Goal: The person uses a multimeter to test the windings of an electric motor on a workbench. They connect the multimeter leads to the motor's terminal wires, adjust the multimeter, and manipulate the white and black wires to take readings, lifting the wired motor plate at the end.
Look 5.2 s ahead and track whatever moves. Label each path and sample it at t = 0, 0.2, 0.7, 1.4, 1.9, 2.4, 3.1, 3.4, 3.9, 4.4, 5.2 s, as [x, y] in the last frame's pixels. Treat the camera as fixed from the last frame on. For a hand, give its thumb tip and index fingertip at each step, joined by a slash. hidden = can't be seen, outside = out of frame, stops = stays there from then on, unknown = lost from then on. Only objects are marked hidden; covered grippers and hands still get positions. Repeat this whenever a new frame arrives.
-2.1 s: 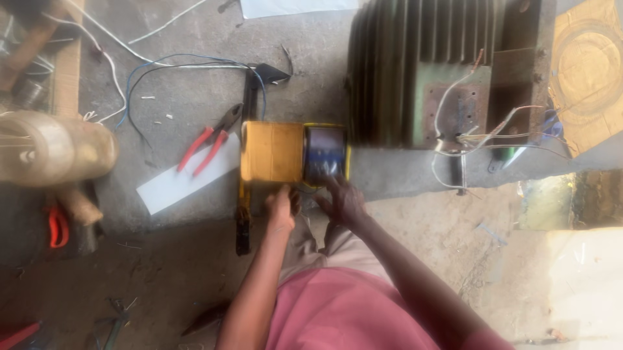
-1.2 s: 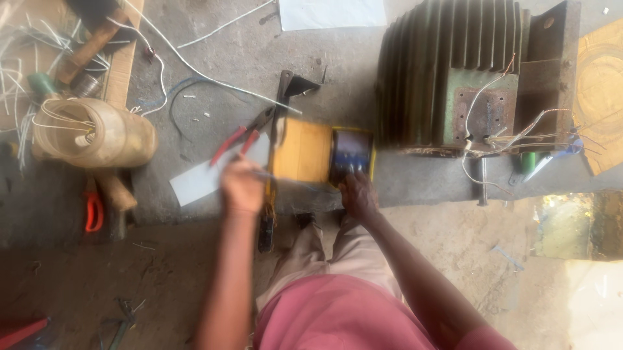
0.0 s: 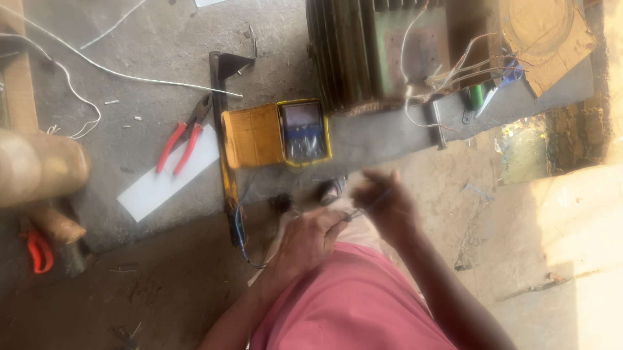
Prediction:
blue test lead: [251, 262] [266, 235] [382, 193] [433, 169] [433, 180] [445, 161] [431, 143] [420, 152] [449, 133] [442, 107] [458, 152]
black test lead: [350, 214] [359, 227] [427, 197] [453, 171] [380, 179] [430, 142] [397, 153] [382, 156] [396, 156] [406, 151] [421, 142]
white motor wire with copper tip: [462, 76] [462, 76] [462, 76] [462, 76] [462, 76] [462, 76] [430, 42] [388, 52] [427, 35] stops
white motor wire with copper tip: [482, 82] [482, 82] [482, 82] [482, 82] [482, 82] [482, 82] [482, 82] [482, 82] [516, 31] [518, 41] [522, 56]
left hand: [345, 226]/[346, 219] [347, 214]/[346, 206] [306, 158]/[297, 160] [405, 148]/[409, 151] [354, 159]/[354, 151] [424, 131]/[430, 122] [426, 55]/[422, 61] [384, 51]/[383, 55] [473, 32]/[464, 21] [498, 44]/[488, 48] [490, 38]/[478, 30]
right hand: [389, 171]/[373, 175] [440, 174]/[429, 185] [535, 161]/[497, 173] [450, 144]/[429, 150] [517, 136]/[489, 147] [496, 128]/[480, 130] [495, 50]/[489, 51] [498, 78]/[491, 77] [518, 39]/[516, 59] outside [503, 75]/[494, 93]

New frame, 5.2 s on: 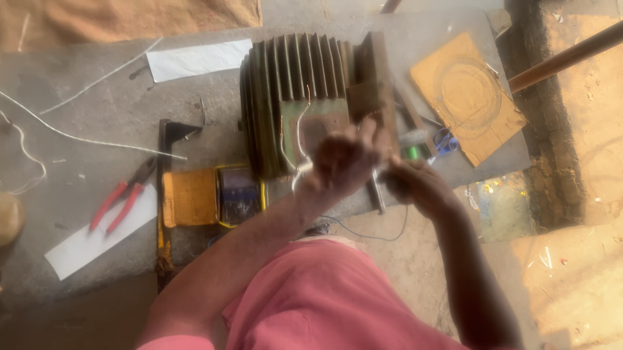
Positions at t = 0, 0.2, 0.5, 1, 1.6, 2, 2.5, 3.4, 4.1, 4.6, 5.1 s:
blue test lead: [360, 235] [343, 235] [320, 212] [320, 193] [317, 199] [320, 192] [316, 195] [337, 217] [319, 187] [331, 195] [323, 192]
black test lead: [313, 229] [312, 230] [292, 233] [254, 244] [275, 227] [259, 236] [272, 229] hidden hidden [258, 238] [251, 238]
white motor wire with copper tip: [299, 124] [299, 124] [299, 124] [292, 137] [287, 135] [285, 143] [288, 132] [288, 132] [288, 132] [280, 141] [288, 145]
white motor wire with copper tip: [382, 163] [360, 193] [344, 191] [347, 190] [347, 190] [347, 190] [347, 190] [343, 187] [350, 182] stops
left hand: [367, 143]/[357, 136] [368, 130]/[361, 126] [364, 134]/[346, 131] [302, 98]/[289, 99] [278, 90]/[287, 99] [276, 99]/[273, 119] [282, 129]/[294, 127] [321, 220]/[318, 208] [279, 113]/[270, 106] [291, 112]/[277, 118] [288, 105]/[280, 112]
right hand: [394, 168]/[389, 182] [367, 208]/[367, 218] [351, 218]/[348, 217] [361, 101]/[361, 115] [373, 105]/[365, 112] [356, 96]/[353, 109] [397, 138]/[381, 148] [359, 226]/[356, 220] [397, 106]/[387, 115] [352, 110]/[357, 116] [358, 105]/[361, 114]

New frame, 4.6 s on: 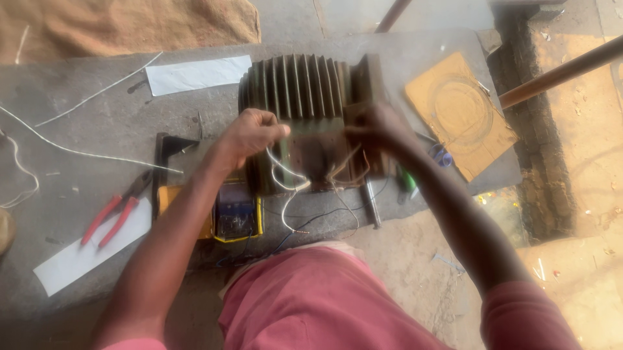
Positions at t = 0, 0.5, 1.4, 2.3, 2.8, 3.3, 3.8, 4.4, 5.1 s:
blue test lead: [326, 214] [318, 210] [324, 208] [320, 205] [288, 236] [297, 233] [304, 241] [310, 242] [313, 238]
black test lead: [253, 258] [246, 257] [309, 253] [315, 268] [312, 261] [315, 280] [335, 270] [337, 259] [339, 249]
white motor wire with copper tip: [276, 162] [285, 166] [277, 148] stops
left hand: [288, 133]/[274, 139] [285, 126]/[277, 132] [306, 232]/[303, 237] [312, 236]/[313, 239] [309, 269]/[309, 261] [227, 268]/[213, 266] [214, 269]/[215, 268] [217, 222]/[214, 226] [212, 235]/[215, 238]
right hand: [347, 131]/[352, 137] [353, 125]/[356, 134] [363, 125]/[362, 131] [409, 105]/[405, 112] [315, 258]/[313, 253] [346, 258]/[342, 261] [383, 246]/[377, 244] [388, 239]/[384, 236] [386, 230]/[381, 230]

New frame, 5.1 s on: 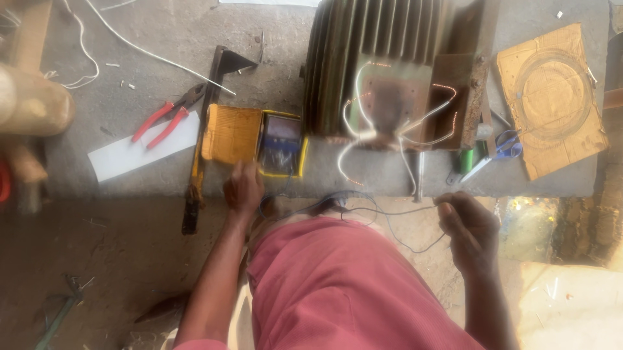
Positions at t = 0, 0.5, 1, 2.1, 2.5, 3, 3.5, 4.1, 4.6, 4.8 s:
yellow multimeter with cardboard flap: [273, 142] [276, 142] [272, 144] outside outside [415, 10] [433, 7] [455, 27] [460, 41] [459, 42]
blue test lead: [360, 194] [363, 193] [367, 194] [311, 159] [318, 160] [312, 158] [316, 155] stops
black test lead: [385, 212] [387, 213] [390, 214] [377, 221] [338, 237] [328, 233] [334, 229] [334, 229] [338, 228] [339, 228]
left hand: [254, 165]/[256, 169] [262, 155]/[263, 162] [248, 158]/[253, 170] [224, 22]/[216, 30] outside outside outside [412, 12]/[404, 10] [411, 30]/[402, 17] [427, 12]/[405, 13]
right hand: [443, 207]/[436, 205] [444, 207]/[436, 204] [446, 208]/[438, 206] [433, 227]/[427, 220] [411, 243]/[404, 242] [400, 230]/[394, 231] [400, 226]/[394, 227] [393, 224]/[387, 225] [398, 222]/[391, 221] [399, 221]/[392, 220]

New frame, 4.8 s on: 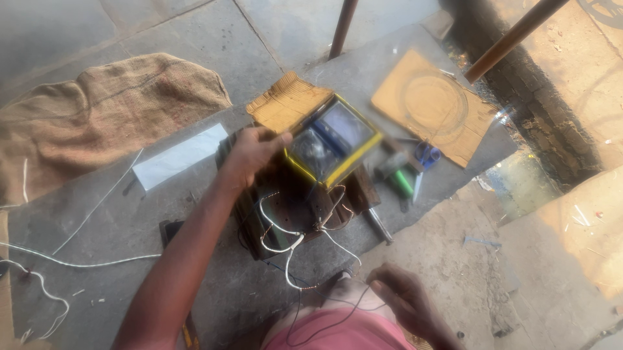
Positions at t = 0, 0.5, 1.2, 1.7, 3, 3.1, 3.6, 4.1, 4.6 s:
yellow multimeter with cardboard flap: [327, 138] [329, 136] [332, 139] [344, 140] [329, 143] [329, 143] [329, 143] [321, 126] [323, 127]
blue test lead: [282, 270] [285, 272] [296, 279] [318, 265] [299, 259] [298, 260] [231, 217] [225, 167] [236, 202]
black test lead: [333, 324] [330, 321] [336, 307] [345, 244] [323, 280] [322, 282] [326, 264] [328, 255] [332, 253]
left hand: [291, 137]/[281, 138] [304, 131]/[249, 97] [334, 144]/[286, 107] [342, 151]/[308, 105] [319, 303]/[317, 285] [309, 307]/[309, 296] [235, 238]/[231, 240] [290, 138]/[273, 119] [251, 121]/[251, 126]
right hand: [376, 286]/[372, 287] [370, 284]/[365, 283] [366, 278]/[359, 276] [374, 183]/[363, 183] [338, 271]/[336, 265] [336, 280]/[335, 272] [380, 186]/[383, 177] [340, 160]/[364, 134] [406, 184]/[396, 181]

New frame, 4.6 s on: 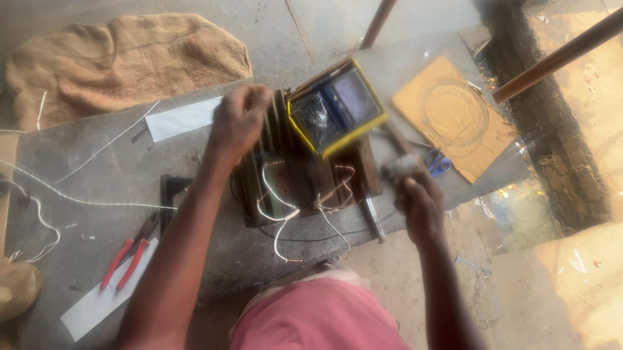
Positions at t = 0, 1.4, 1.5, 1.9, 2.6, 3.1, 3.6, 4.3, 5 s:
blue test lead: [237, 167] [270, 241] [270, 243] [265, 246] [265, 251] [262, 249] [264, 248] [284, 278] [258, 244]
black test lead: [321, 238] [318, 289] [317, 285] [293, 281] [248, 259] [245, 258] [251, 253] [251, 247] [242, 262]
left hand: [268, 89]/[266, 96] [311, 275]/[313, 273] [311, 275]/[312, 273] [291, 274]/[293, 276] [281, 281]/[279, 280] [283, 279]/[281, 277] [283, 276]/[279, 273] [269, 279]/[269, 280] [312, 278]/[307, 277]
right hand: [408, 184]/[398, 180] [323, 275]/[316, 269] [321, 279]/[315, 270] [336, 186]/[335, 186] [302, 107]/[298, 101] [296, 108]/[301, 104] [294, 114]/[294, 112] [387, 184]/[388, 179] [322, 282]/[321, 262]

